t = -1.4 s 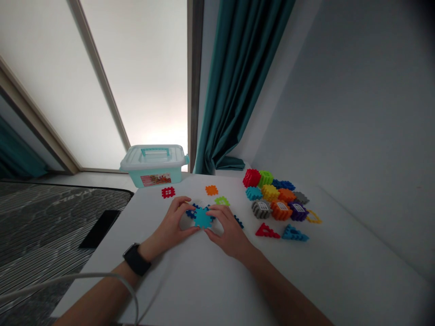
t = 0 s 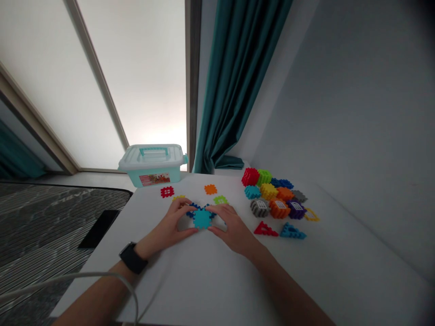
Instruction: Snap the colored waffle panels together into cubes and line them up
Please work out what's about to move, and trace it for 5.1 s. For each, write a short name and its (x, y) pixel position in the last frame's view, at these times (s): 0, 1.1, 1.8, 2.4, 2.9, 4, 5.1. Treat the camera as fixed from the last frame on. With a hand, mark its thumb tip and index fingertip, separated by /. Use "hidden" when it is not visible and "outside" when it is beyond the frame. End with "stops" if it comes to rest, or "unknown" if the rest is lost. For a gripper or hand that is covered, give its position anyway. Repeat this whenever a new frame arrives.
turquoise square waffle panel: (202, 218) (248, 199) (257, 186) (255, 188) stops
left hand: (196, 229)/(199, 212) (242, 208)/(242, 192) (251, 192)/(250, 182) (251, 194)/(250, 185) (251, 195)/(250, 185) (251, 196)/(248, 186) (207, 197)/(209, 194)
right hand: (209, 227)/(205, 211) (255, 208)/(253, 199) (272, 187)/(265, 183) (273, 186)/(262, 187) (267, 190)/(259, 191) (268, 189)/(259, 190) (236, 202)/(227, 200)

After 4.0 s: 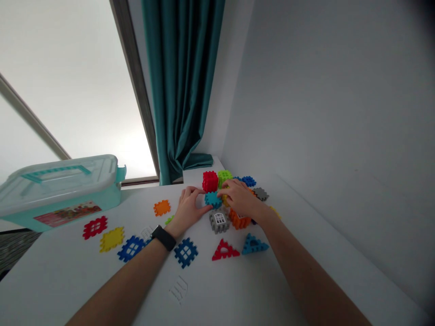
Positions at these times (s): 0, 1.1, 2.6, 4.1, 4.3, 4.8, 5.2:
red window waffle panel: (95, 227) (95, 227) (94, 227) (143, 245) (148, 245) (149, 250) (147, 251)
left hand: (210, 206)/(206, 194) (147, 226)/(152, 220) (91, 244)/(98, 231) (134, 260)/(136, 251) (137, 265)/(137, 256) (140, 268)/(138, 243) (140, 268)/(140, 246)
right hand: (226, 195)/(217, 197) (187, 223)/(177, 221) unknown

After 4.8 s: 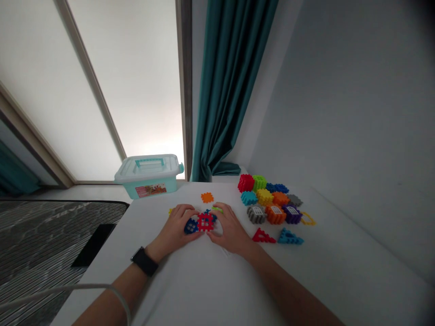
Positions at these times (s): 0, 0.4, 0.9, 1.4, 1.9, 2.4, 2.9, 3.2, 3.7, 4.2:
right hand: (211, 233)/(208, 215) (211, 233)/(208, 216) (211, 233)/(207, 216) (212, 220)/(209, 220) (218, 219)/(219, 223) (211, 231)/(209, 211) (210, 232)/(207, 212) (210, 232)/(207, 212) (209, 230)/(204, 213) (213, 228)/(207, 217)

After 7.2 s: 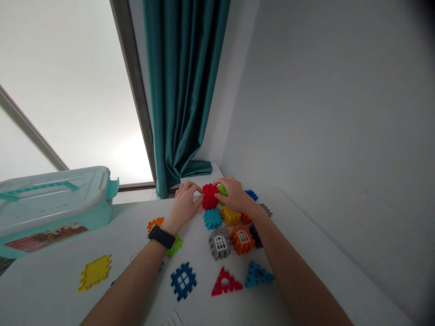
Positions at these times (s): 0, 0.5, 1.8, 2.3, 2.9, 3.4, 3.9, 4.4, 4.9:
blue window waffle panel: (146, 272) (146, 272) (146, 272) (146, 272) (146, 272) (143, 278) (140, 283) (141, 282) (137, 284)
left hand: (202, 195)/(203, 195) (203, 196)/(204, 197) (173, 225)/(175, 223) (134, 259)/(139, 253) (124, 276)/(131, 267) (130, 289)/(137, 264) (135, 295)/(135, 276) (135, 301)/(131, 281) (138, 299)/(130, 282)
right hand: (217, 195)/(213, 188) (217, 196)/(213, 190) (191, 222)/(186, 212) (163, 254)/(158, 244) (145, 277)/(154, 257) (155, 282)/(152, 267) (155, 289)/(146, 275) (150, 291)/(146, 271) (153, 276)/(146, 266)

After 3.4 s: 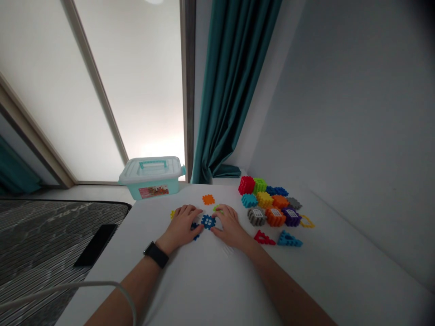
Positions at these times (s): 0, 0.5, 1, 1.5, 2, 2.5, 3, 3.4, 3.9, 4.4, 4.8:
left hand: (202, 225)/(204, 214) (204, 230)/(203, 221) (204, 233)/(202, 221) (206, 232)/(202, 222) (208, 232)/(210, 217) (206, 225)/(203, 210) stops
right hand: (213, 229)/(212, 220) (215, 231)/(209, 221) (211, 232)/(209, 219) (215, 222)/(210, 215) (215, 218)/(213, 213) (212, 225)/(210, 208) (213, 225)/(210, 208) (213, 225)/(211, 208) (213, 223)/(209, 208) (213, 223)/(210, 210) (214, 222)/(210, 213)

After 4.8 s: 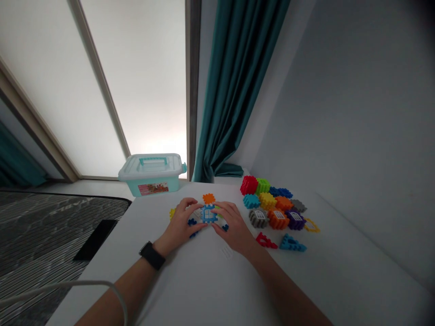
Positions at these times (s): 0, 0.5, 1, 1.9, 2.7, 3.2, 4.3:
blue window waffle panel: (209, 214) (211, 225) (210, 225) (208, 213) (211, 214) (221, 213) (295, 199)
left hand: (205, 223)/(204, 208) (206, 217)/(204, 226) (206, 216)/(202, 227) (204, 222)/(203, 207) (208, 224)/(205, 210) (219, 223)/(215, 210) (271, 203)/(273, 202)
right hand: (214, 223)/(210, 213) (214, 219)/(216, 223) (216, 215)/(216, 224) (214, 223)/(211, 209) (214, 222)/(212, 203) (224, 222)/(221, 206) (296, 208)/(293, 199)

